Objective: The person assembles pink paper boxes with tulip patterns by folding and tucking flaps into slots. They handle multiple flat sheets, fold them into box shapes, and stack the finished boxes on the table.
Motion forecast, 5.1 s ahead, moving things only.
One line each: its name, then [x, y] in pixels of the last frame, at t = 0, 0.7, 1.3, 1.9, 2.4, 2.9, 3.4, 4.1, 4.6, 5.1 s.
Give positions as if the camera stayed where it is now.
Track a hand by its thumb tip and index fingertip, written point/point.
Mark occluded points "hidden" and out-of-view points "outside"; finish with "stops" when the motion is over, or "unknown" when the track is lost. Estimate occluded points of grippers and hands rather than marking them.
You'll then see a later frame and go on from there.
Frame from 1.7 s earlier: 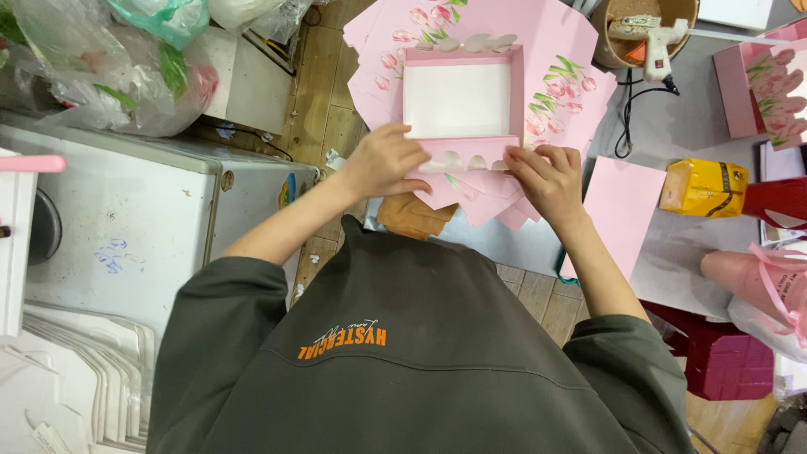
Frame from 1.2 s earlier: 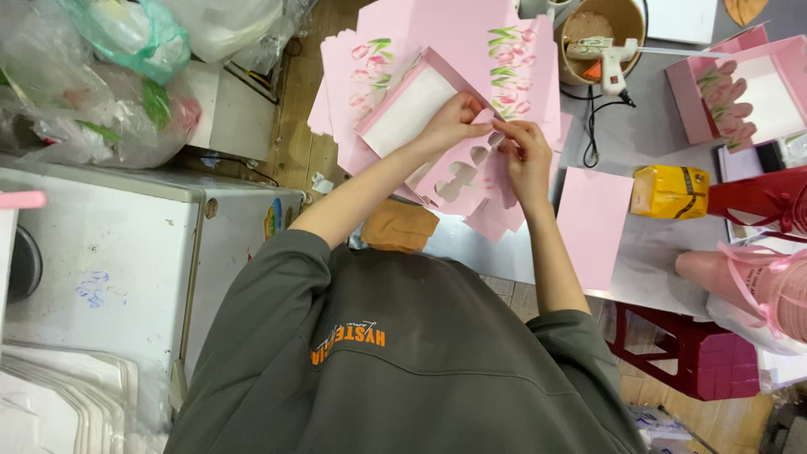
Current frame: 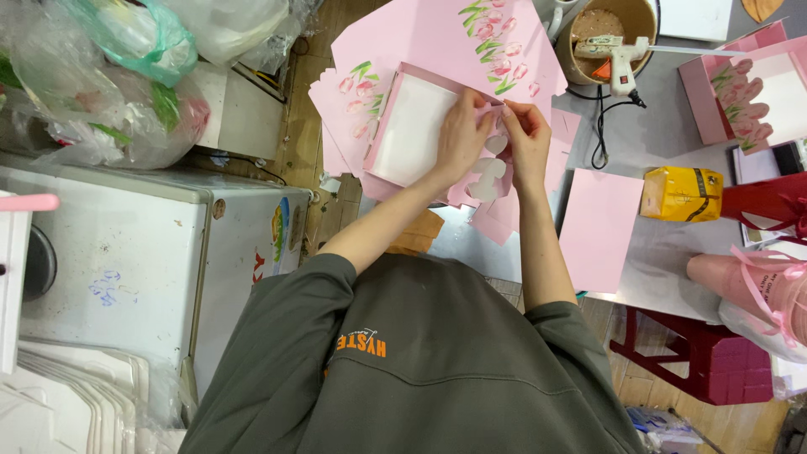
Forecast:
pink tulip paper box: [431, 136] [437, 158] [423, 146] [416, 143] [416, 173] [433, 200] [433, 201] [438, 183] [422, 218] outside
left hand: [491, 110]/[480, 100] [467, 210]/[463, 163] [482, 182]/[472, 149] [480, 180]/[444, 123] [438, 146]/[436, 127] [408, 127]/[410, 113] [404, 130]/[413, 123] [395, 126]/[408, 112] [385, 126]/[396, 129] [383, 145]/[390, 135]
right hand: [505, 110]/[503, 104] [494, 113]/[499, 113] [525, 154]/[499, 129] [476, 182]/[470, 166] [489, 161]/[488, 155] [490, 163]/[493, 153] [495, 166]/[495, 154] [509, 146]/[503, 126] [488, 190]/[489, 166] outside

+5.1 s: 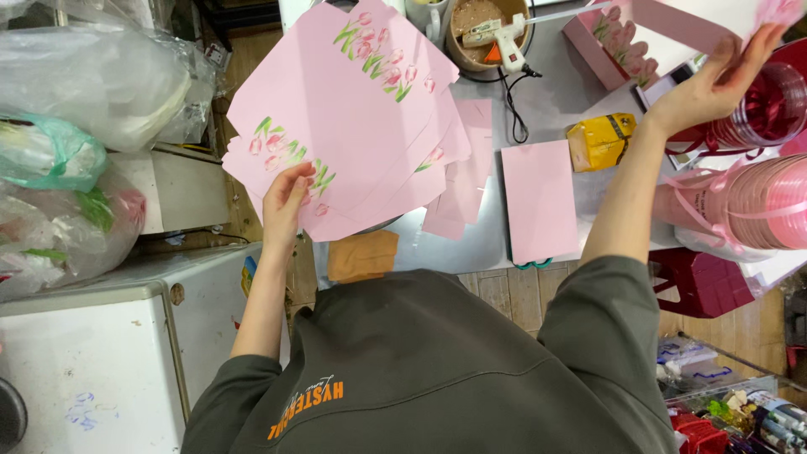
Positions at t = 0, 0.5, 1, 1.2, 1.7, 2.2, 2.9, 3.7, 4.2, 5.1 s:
pink tulip paper box: [775, 15] [688, 3] [542, 88] stops
pink tulip box sheet with white inside: [338, 116] [334, 109] [323, 158] [325, 200] [356, 158] [294, 177] [315, 167] [286, 159] [294, 147] [298, 176]
left hand: [303, 177]/[309, 165] [372, 217]/[342, 168] [357, 241]/[358, 224] [301, 229]/[300, 217] [355, 257]/[352, 244] [331, 245]/[330, 230] [315, 174]/[294, 133] [328, 226]/[312, 182] [307, 171]/[308, 144] [258, 259]/[284, 207]
right hand: [739, 32]/[786, 16] [652, 54]/[707, 38] [419, 217]/[399, 192] [417, 155]/[407, 145] [320, 230]/[311, 193] [375, 244]/[353, 217] [348, 215]/[350, 173] [348, 219]/[333, 184] [340, 173]/[330, 138] [369, 274]/[355, 226]

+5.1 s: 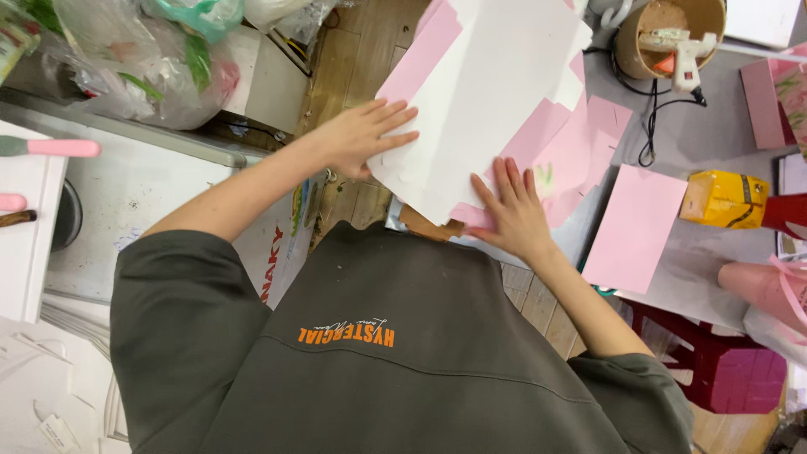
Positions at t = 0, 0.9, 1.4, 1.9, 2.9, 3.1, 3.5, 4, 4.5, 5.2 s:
pink tulip box sheet with white inside: [485, 98] [487, 83] [499, 69] [488, 77] [465, 84] [465, 87] [468, 86] [468, 91] [480, 93] [483, 84]
left hand: [368, 171]/[419, 130] [426, 140]/[429, 119] [435, 162]/[445, 99] [442, 168]/[453, 120] [483, 164]/[495, 143] [496, 171]/[503, 163] [498, 172]/[508, 150] [428, 172]/[437, 149] [430, 170]/[447, 147] [438, 163]/[449, 140]
right hand: [468, 229]/[480, 177] [526, 162]/[534, 150] [493, 172]/[523, 118] [492, 180]/[524, 119] [506, 178]/[529, 137] [500, 185]/[533, 146] [495, 192]/[513, 166] [508, 175]/[509, 175] [503, 178]/[494, 156] [500, 163]/[489, 143]

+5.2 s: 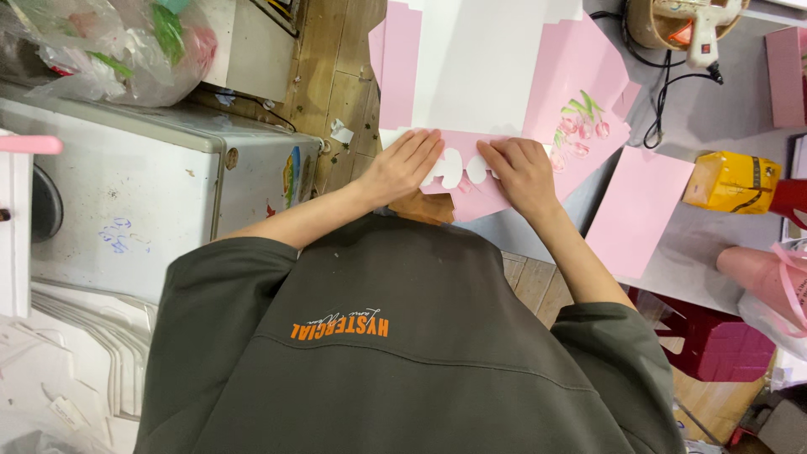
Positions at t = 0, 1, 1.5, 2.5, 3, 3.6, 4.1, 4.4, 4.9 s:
pink tulip box sheet with white inside: [477, 76] [513, 42] [486, 121] [485, 134] [491, 112] [497, 91] [500, 94] stops
left hand: [427, 163]/[438, 139] [453, 28]/outside [566, 7]/outside [397, 208]/[429, 150] [426, 164]/[431, 147] [453, 157]/[457, 86] [450, 156]/[460, 95] [455, 153]/[473, 92] [486, 165]/[515, 114]
right hand: [494, 163]/[482, 142] [443, 144]/[476, 81] [470, 140]/[473, 80] [519, 197]/[509, 172] [526, 177]/[523, 163] [509, 155]/[547, 90] [505, 165]/[541, 104] [496, 167]/[533, 115] [494, 171]/[531, 126]

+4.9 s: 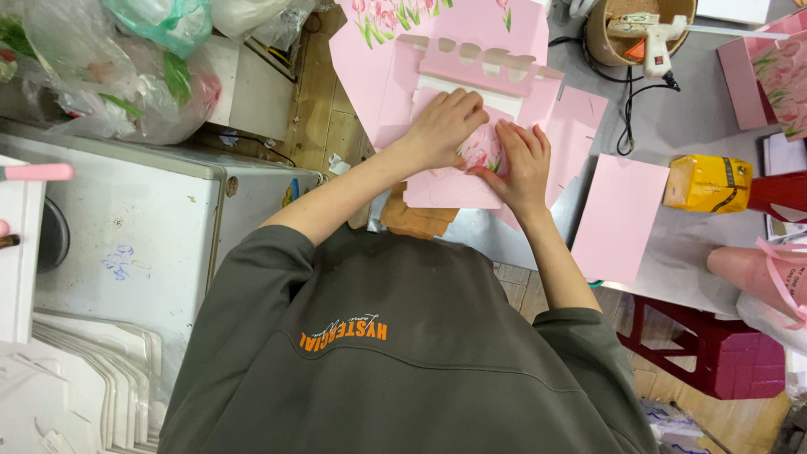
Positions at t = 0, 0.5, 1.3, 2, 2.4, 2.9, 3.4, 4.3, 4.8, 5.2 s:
pink tulip box sheet with white inside: [472, 103] [469, 112] [463, 107] [459, 108] [459, 108] [456, 111] [454, 126] [460, 111] [459, 142] [455, 160]
left hand: [463, 166]/[483, 117] [476, 136]/[504, 99] [433, 129]/[440, 106] [412, 167]/[415, 118] [413, 165]/[411, 124] [404, 153]/[406, 144] [408, 194]/[429, 168] [426, 136]/[424, 92] [403, 138]/[421, 121] [416, 248]/[433, 223]
right hand: [471, 172]/[499, 127] [465, 174]/[492, 141] [467, 174]/[490, 142] [475, 177]/[501, 128] [496, 148]/[500, 121] [479, 192]/[483, 161] [474, 201]/[466, 180] [475, 158]/[507, 111] [471, 173]/[482, 146] [501, 134]/[483, 98]

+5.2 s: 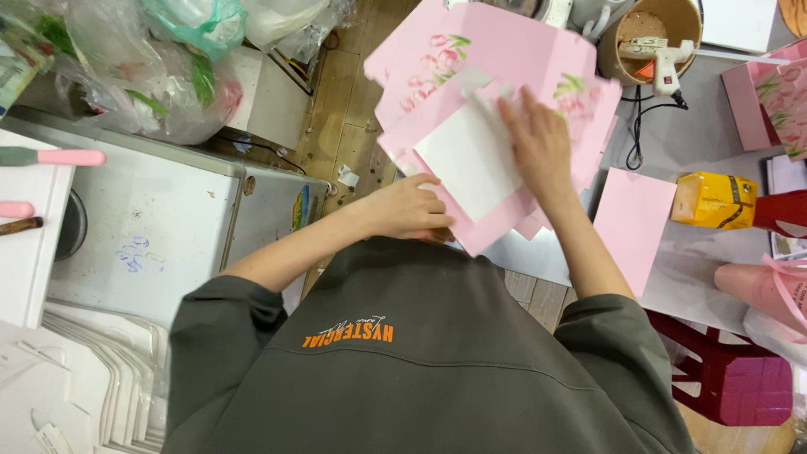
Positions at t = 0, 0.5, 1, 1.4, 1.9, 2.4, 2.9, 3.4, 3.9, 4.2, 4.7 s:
pink tulip box sheet with white inside: [472, 158] [465, 120] [471, 86] [466, 78] [468, 106] [470, 89] [479, 82] [455, 69] [483, 96] [460, 108] [455, 126]
left hand: [430, 242]/[448, 218] [408, 157]/[427, 144] [414, 147]/[433, 122] [421, 116]/[433, 77] [434, 79]/[447, 57] [461, 172]/[459, 140] [444, 108]/[433, 56] [372, 99]/[378, 111] [418, 137]/[392, 107] [399, 117]/[390, 100] [403, 68]/[401, 36]
right hand: [516, 136]/[501, 99] [499, 169]/[479, 154] [468, 178]/[475, 148] [482, 134]/[490, 110] [454, 162]/[452, 136] [507, 161]/[504, 131] [484, 124]/[482, 98] [450, 138]/[455, 130] [416, 143]/[412, 128] [485, 87]/[495, 62] [494, 71]/[507, 68]

